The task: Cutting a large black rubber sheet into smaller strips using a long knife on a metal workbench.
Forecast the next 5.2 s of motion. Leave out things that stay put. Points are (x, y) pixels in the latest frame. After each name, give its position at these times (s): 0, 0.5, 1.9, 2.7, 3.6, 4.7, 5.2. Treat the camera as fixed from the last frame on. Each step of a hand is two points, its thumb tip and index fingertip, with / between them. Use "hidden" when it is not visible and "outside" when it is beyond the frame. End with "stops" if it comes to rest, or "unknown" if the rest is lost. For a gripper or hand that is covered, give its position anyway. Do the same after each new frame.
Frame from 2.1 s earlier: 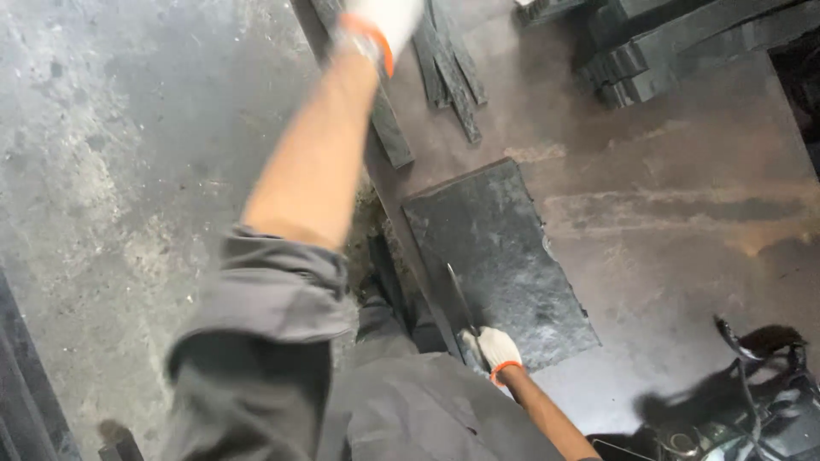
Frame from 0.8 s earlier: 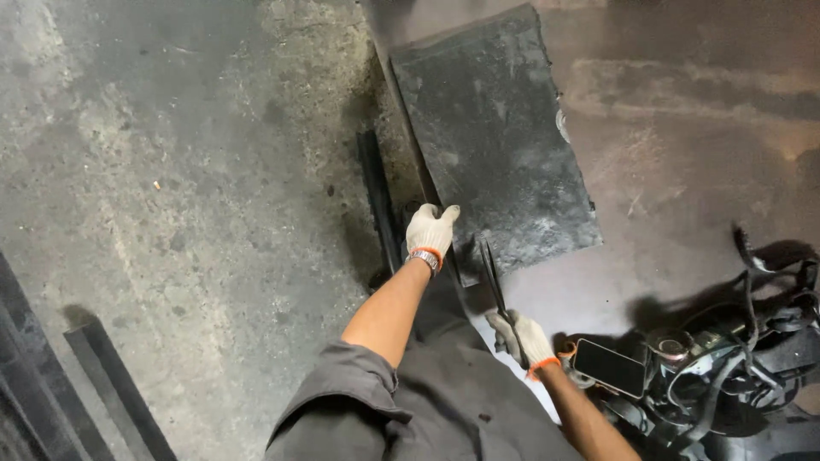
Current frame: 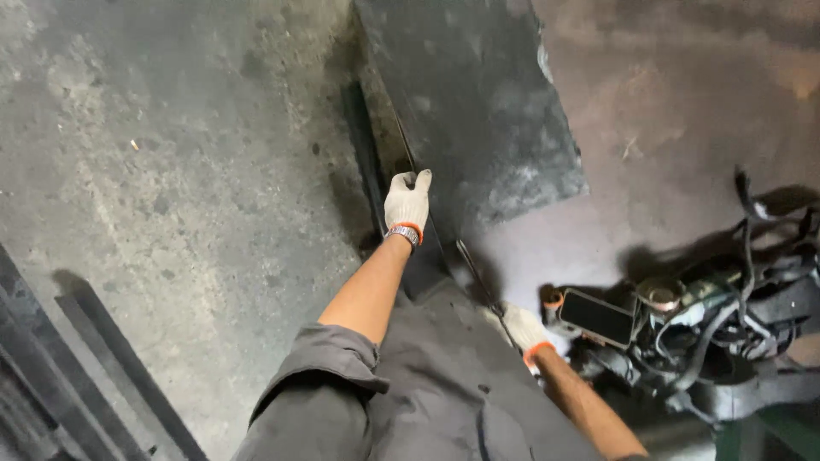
long-bladed cutting shears: (484, 284) (469, 271) (457, 264) (455, 241) (445, 209) (451, 204) (441, 197)
left hand: (427, 171)/(412, 177) (444, 231)/(426, 230) (439, 232)/(425, 234) (438, 213)/(412, 183) (438, 214)/(414, 185) (438, 186)/(413, 160) (424, 159)/(399, 131)
right hand: (476, 314)/(490, 317) (464, 294)/(479, 301) (455, 288)/(469, 298) (451, 266)/(460, 271) (449, 235)/(457, 250) (452, 229)/(460, 242) (439, 222)/(450, 235)

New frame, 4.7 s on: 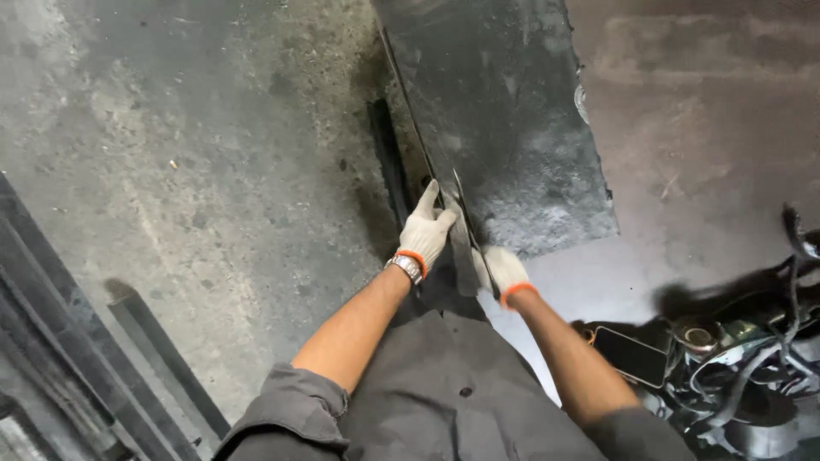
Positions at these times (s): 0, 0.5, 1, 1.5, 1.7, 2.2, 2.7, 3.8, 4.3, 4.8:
large black rubber sheet: (497, 125) (495, 129) (496, 130) (500, 137) (502, 145) (498, 148) (524, 156) (527, 163) (522, 167) (535, 174)
long-bladed cutting shears: (470, 227) (461, 219) (458, 220) (457, 199) (456, 204) (450, 208) (468, 183) (456, 165) (451, 174) (465, 177)
left hand: (456, 212)/(432, 184) (443, 185)/(419, 156) (440, 185)/(419, 159) (444, 187)/(422, 165) (438, 169)/(414, 143) (432, 173)/(413, 147) (458, 175)/(435, 151) (445, 161)/(428, 136) (430, 131)/(407, 105) (441, 127)/(421, 104)
right hand: (471, 252)/(480, 265) (458, 245)/(469, 256) (456, 245)/(468, 254) (451, 217)/(465, 231) (455, 230)/(466, 237) (446, 232)/(462, 240) (465, 209)/(479, 216) (451, 198)/(468, 201) (449, 202)/(463, 207) (455, 199)/(471, 212)

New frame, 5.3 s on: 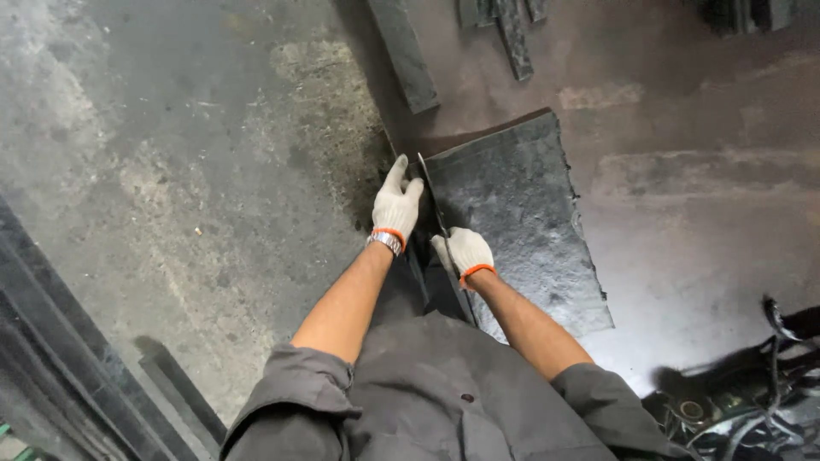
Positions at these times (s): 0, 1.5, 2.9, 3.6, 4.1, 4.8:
large black rubber sheet: (515, 230) (544, 227) (513, 194) (506, 183) (505, 194) (494, 210)
long-bladed cutting shears: (437, 211) (488, 235) (507, 300) (520, 373) (514, 371) (497, 351)
narrow black rubber strip: (420, 243) outside hidden hidden hidden hidden
left hand: (422, 181)/(405, 159) outside (478, 249)/(463, 251) (475, 252)/(456, 250) (477, 303)/(467, 300) (478, 326)/(467, 325)
right hand: (435, 238)/(449, 246) (484, 256)/(497, 267) (490, 323)/(496, 340) (513, 401)/(529, 408) (509, 402)/(527, 407) (489, 377)/(507, 391)

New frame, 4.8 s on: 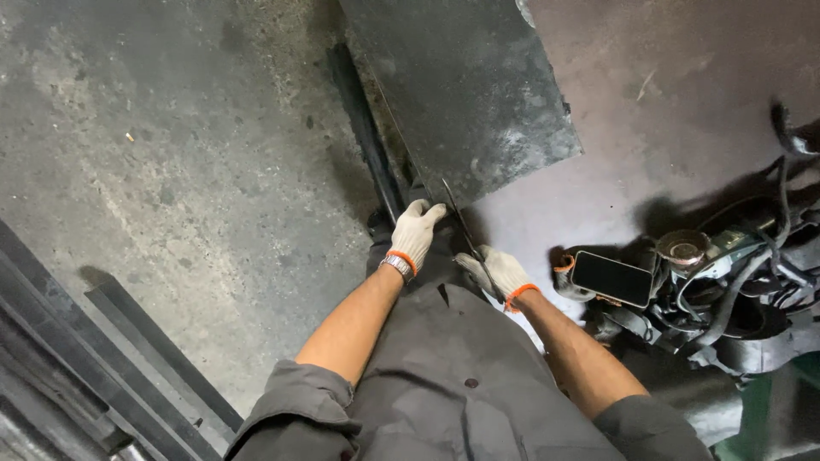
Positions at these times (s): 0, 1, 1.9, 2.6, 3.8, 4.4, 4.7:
large black rubber sheet: (455, 64) (454, 59) (458, 39) (461, 41) (469, 42) (462, 49) (468, 52)
long-bladed cutting shears: (465, 230) (458, 226) (452, 194) (448, 198) (446, 178) (440, 164) (437, 152)
left hand: (442, 206)/(432, 207) (433, 193)/(409, 165) (439, 192)/(412, 159) (428, 166)/(401, 133) (425, 137)/(398, 106) (425, 146)/(398, 118) (427, 149)/(399, 120)
right hand: (457, 257)/(477, 269) (460, 254)/(474, 260) (448, 223)/(464, 233) (450, 229)/(463, 235) (450, 204)/(461, 212) (449, 189)/(458, 198) (439, 180)/(455, 191)

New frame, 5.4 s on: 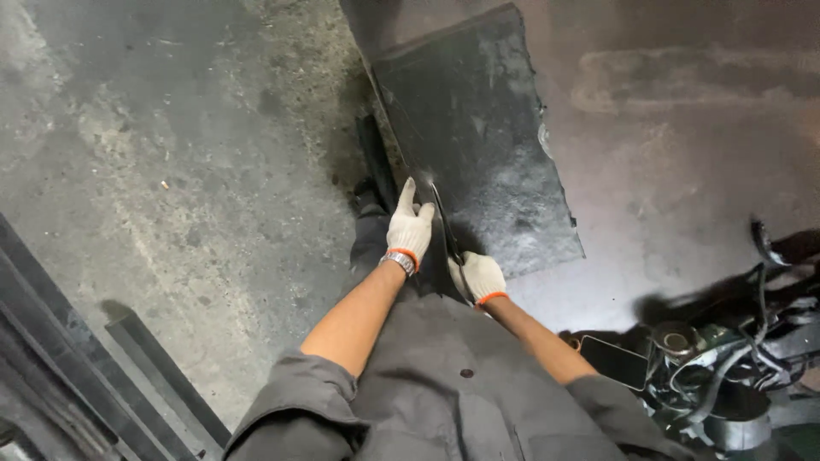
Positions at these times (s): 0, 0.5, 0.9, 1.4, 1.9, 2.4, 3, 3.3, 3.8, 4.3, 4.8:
large black rubber sheet: (479, 151) (482, 154) (482, 161) (483, 158) (489, 167) (488, 166) (498, 164) (505, 156) (507, 166) (513, 176) (510, 176)
long-bladed cutting shears: (447, 233) (445, 209) (445, 218) (442, 217) (442, 195) (440, 195) (451, 198) (449, 166) (448, 178) (451, 187) (433, 162)
left hand: (432, 206)/(409, 180) (436, 202)/(412, 178) (429, 189)/(405, 166) (423, 187)/(403, 162) (432, 187)/(412, 170) (418, 156)/(396, 130) (427, 155)/(405, 132) (436, 160)/(414, 128) (429, 141)/(404, 116) (427, 149)/(409, 122) (410, 117)/(398, 113)
right hand: (448, 257)/(462, 267) (443, 233)/(459, 245) (443, 241)/(455, 250) (437, 239)/(457, 250) (441, 221)/(456, 228) (438, 220)/(450, 226) (444, 222)/(464, 235) (446, 193)/(461, 204) (447, 206)/(461, 207) (442, 211)/(459, 220) (426, 192)/(446, 199)

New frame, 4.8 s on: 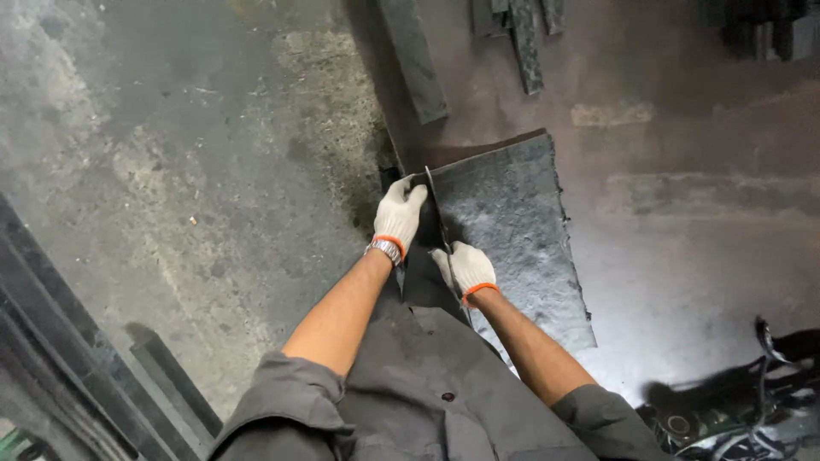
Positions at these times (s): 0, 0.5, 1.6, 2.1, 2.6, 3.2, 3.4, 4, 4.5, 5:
large black rubber sheet: (512, 246) (517, 250) (539, 265) (539, 265) (539, 265) (514, 181) (502, 187) (490, 184) stops
long-bladed cutting shears: (442, 224) (440, 222) (453, 232) (444, 197) (509, 279) (532, 336) (537, 337) (525, 354) (500, 324) (492, 316)
narrow black rubber strip: (425, 250) (423, 252) outside outside outside hidden hidden hidden hidden hidden
left hand: (421, 186)/(411, 180) (421, 185)/(416, 181) outside (477, 234)/(479, 224) (486, 263)/(483, 257) (491, 251)/(475, 252) (481, 255)/(463, 256) (475, 255)/(462, 259) (478, 286)/(464, 281) (475, 286)/(460, 282)
right hand: (434, 252)/(453, 259) (439, 250)/(453, 257) (451, 259)/(459, 269) (457, 233)/(458, 244) (506, 304)/(518, 324) (523, 358)/(534, 382) (527, 360)/(542, 378) (522, 369)/(538, 386) (499, 346)/(515, 367) (485, 338)/(504, 355)

